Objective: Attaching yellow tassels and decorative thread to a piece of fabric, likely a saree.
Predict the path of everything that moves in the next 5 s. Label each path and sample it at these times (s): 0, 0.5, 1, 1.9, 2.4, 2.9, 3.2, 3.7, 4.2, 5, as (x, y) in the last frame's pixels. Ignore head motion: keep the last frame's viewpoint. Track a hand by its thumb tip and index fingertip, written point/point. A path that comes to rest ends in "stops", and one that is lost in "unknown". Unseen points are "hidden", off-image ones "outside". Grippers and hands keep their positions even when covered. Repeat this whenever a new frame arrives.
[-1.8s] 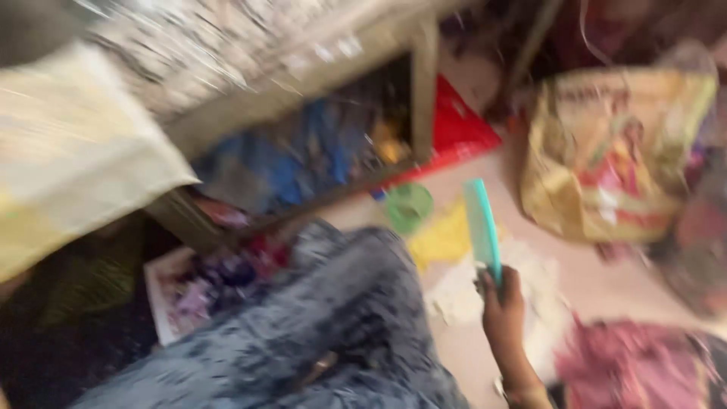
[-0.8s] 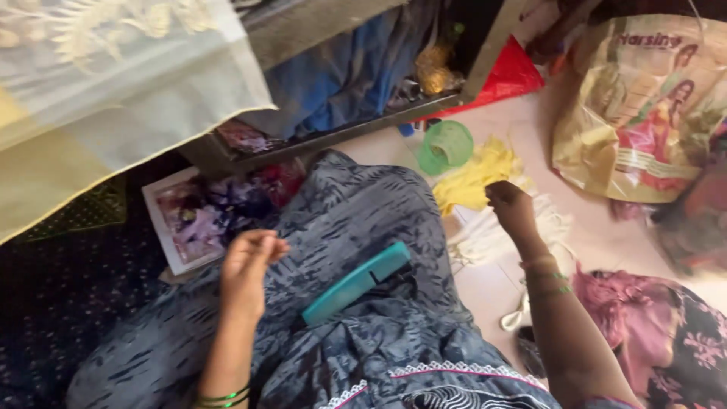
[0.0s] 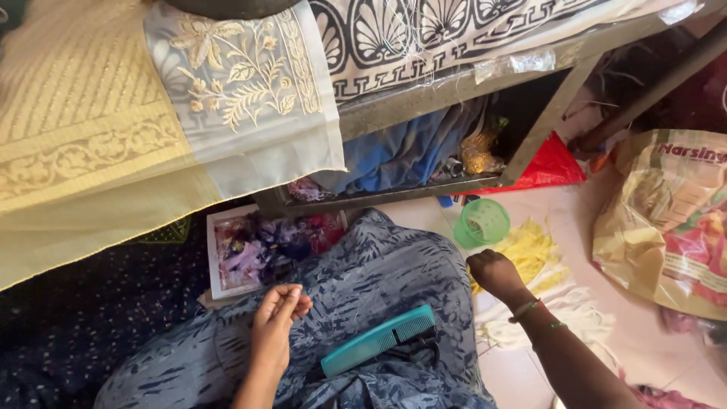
yellow thread tassel: hidden hidden (513, 280) (578, 286) (552, 284) (526, 266) (503, 277) (494, 277) (482, 274) (409, 306)
left hand: (294, 292)/(300, 291) (296, 293)/(300, 291) (312, 289)/(313, 286) (307, 292)/(311, 287) (295, 288)/(292, 288) (279, 287)/(273, 288) (290, 283)/(293, 279) (298, 278)/(296, 278) (296, 278)/(293, 280) (393, 296)/(399, 279)
right hand: (474, 270)/(472, 268) (502, 261)/(502, 256) (544, 260)/(545, 254) (686, 240)/(685, 235) (634, 238)/(636, 236) (591, 233)/(596, 223) (550, 238)/(553, 229) (525, 245)/(526, 233) (511, 240)/(508, 226) (404, 288)/(399, 283)

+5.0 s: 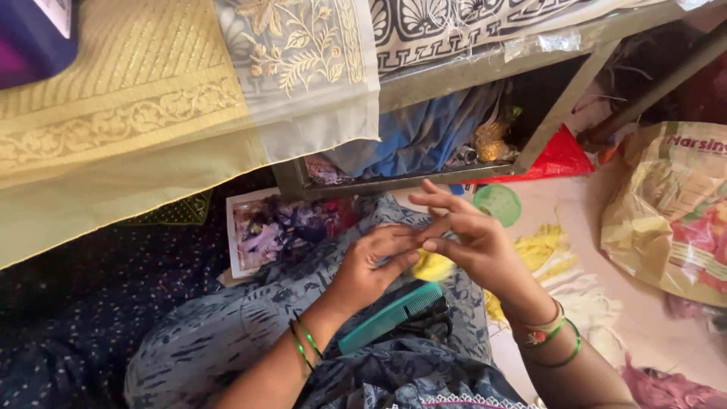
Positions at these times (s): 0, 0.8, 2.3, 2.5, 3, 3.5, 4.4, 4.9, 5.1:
teal plastic comb: (391, 318) (391, 318) (375, 300) (475, 191) (556, 176) (484, 213) (449, 227) (480, 218) (425, 259)
yellow thread tassel: (432, 265) (332, 240) (284, 246) (283, 240) (389, 189) (448, 234) (407, 259) stops
sewing needle: hidden (189, 213) (236, 201) (248, 185) hidden hidden hidden hidden hidden
left hand: (415, 257)/(421, 241) (225, 222)/(233, 218) (259, 220)/(270, 219) (275, 206)/(283, 203) (410, 164)/(417, 156) (394, 248)/(400, 251) (344, 293)/(349, 299) (338, 295)/(342, 302) (342, 290)/(346, 298)
right hand: (427, 247)/(424, 242) (447, 257)/(444, 258) (414, 296)/(411, 284) (464, 240)/(458, 221) (536, 218)/(531, 211) (500, 260)/(503, 255) (485, 259)/(485, 253) (493, 254)/(493, 245) (478, 278)/(471, 264)

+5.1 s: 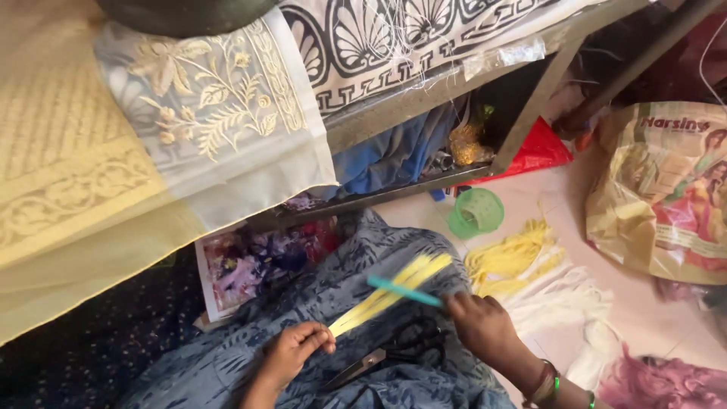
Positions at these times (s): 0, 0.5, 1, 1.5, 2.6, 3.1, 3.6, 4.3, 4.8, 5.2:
teal plastic comb: (409, 293) (448, 270) (338, 389) stops
yellow thread tassel: (386, 295) (351, 299) (327, 290) (326, 274) (374, 258) (350, 248) (382, 242) (380, 256) (333, 241) (341, 244)
sewing needle: hidden hidden hidden (338, 232) hidden (364, 210) (380, 205) (352, 213) (336, 218) hidden
yellow saree with embroidered white border: (131, 170) (131, 170) (131, 170) (131, 170) (131, 170) (131, 170) (131, 170) (118, 189) (110, 197) (127, 197)
left hand: (324, 336)/(330, 343) (289, 311)/(298, 308) (337, 241)/(335, 225) (329, 241)/(338, 227) (343, 217)/(355, 179) (363, 225)/(356, 216) (390, 246)/(391, 251) (309, 209)/(322, 203) (321, 225)/(319, 211) (322, 233)/(320, 219)
right hand: (466, 307)/(457, 293) (487, 305)/(478, 289) (338, 234)/(332, 213) (334, 217)/(329, 208) (368, 192)/(354, 185) (363, 196)/(359, 190) (381, 177)/(380, 180) (368, 228)/(361, 220) (343, 224)/(341, 220) (346, 222)/(335, 215)

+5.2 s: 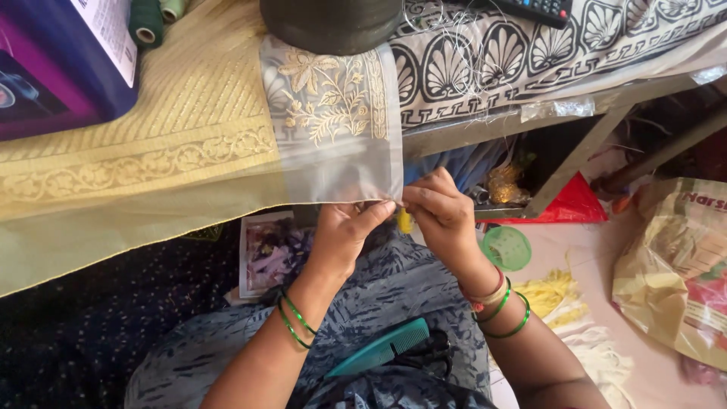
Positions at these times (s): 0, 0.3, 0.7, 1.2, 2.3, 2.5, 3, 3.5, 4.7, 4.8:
yellow thread tassel: (404, 220) (397, 221) (389, 234) (393, 236) (388, 233) (392, 216) (392, 217) (398, 208) stops
yellow saree with embroidered white border: (216, 153) (210, 154) (207, 152) (211, 153) (203, 154) (201, 153) (200, 161) (199, 153) (212, 152) (211, 153)
left hand: (389, 209)/(389, 196) (390, 194)/(403, 177) (389, 183)/(409, 190) (385, 183)/(410, 178) (390, 185)/(404, 183) (390, 187)/(409, 194) (390, 190)/(406, 188) (395, 189)/(412, 194) stops
right hand: (411, 204)/(405, 194) (405, 207)/(398, 202) (403, 211)/(395, 198) (402, 214)/(400, 200) (413, 185)/(413, 182) (428, 169)/(432, 169) (431, 169)/(435, 171) (427, 175)/(431, 174) (423, 177)/(430, 175) (428, 168)/(437, 168)

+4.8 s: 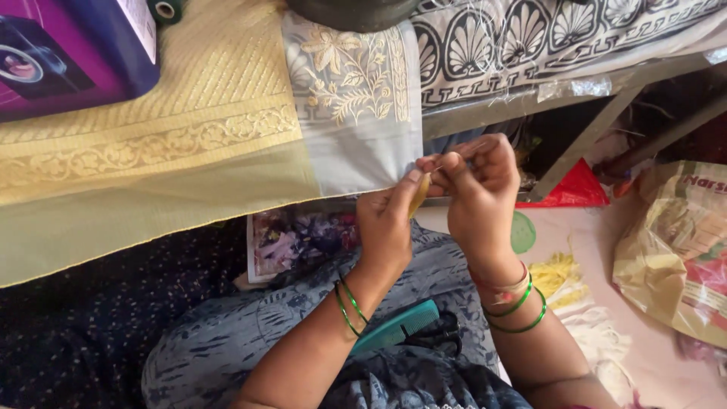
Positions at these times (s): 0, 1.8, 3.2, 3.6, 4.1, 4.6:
yellow thread tassel: (419, 195) (501, 263) hidden (406, 217) (417, 179) (428, 221)
left hand: (413, 176)/(432, 181) (418, 185)/(425, 169) (402, 188)/(403, 180) (408, 176)/(416, 177) (408, 184)/(405, 175) (415, 175)/(417, 173)
right hand: (450, 155)/(460, 155) (620, 336)/(601, 343) (411, 178)/(395, 173) (409, 194)/(405, 186) (417, 188)/(403, 189) (456, 188)/(458, 183)

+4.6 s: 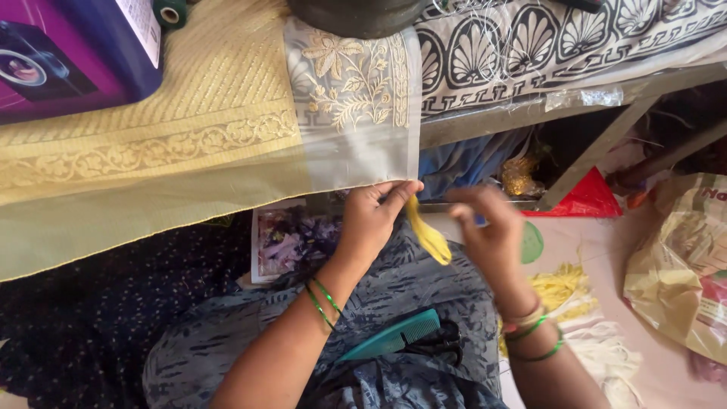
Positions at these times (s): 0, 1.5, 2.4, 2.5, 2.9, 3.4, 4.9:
yellow thread tassel: (427, 232) (404, 235) (402, 242) (405, 235) (414, 203) (381, 228) (411, 180)
right hand: (455, 201)/(457, 195) (513, 229)/(507, 229) (415, 232)/(432, 219) (421, 238)/(438, 225) (453, 248)/(463, 233) (459, 221)/(458, 194) (415, 165)/(412, 159)

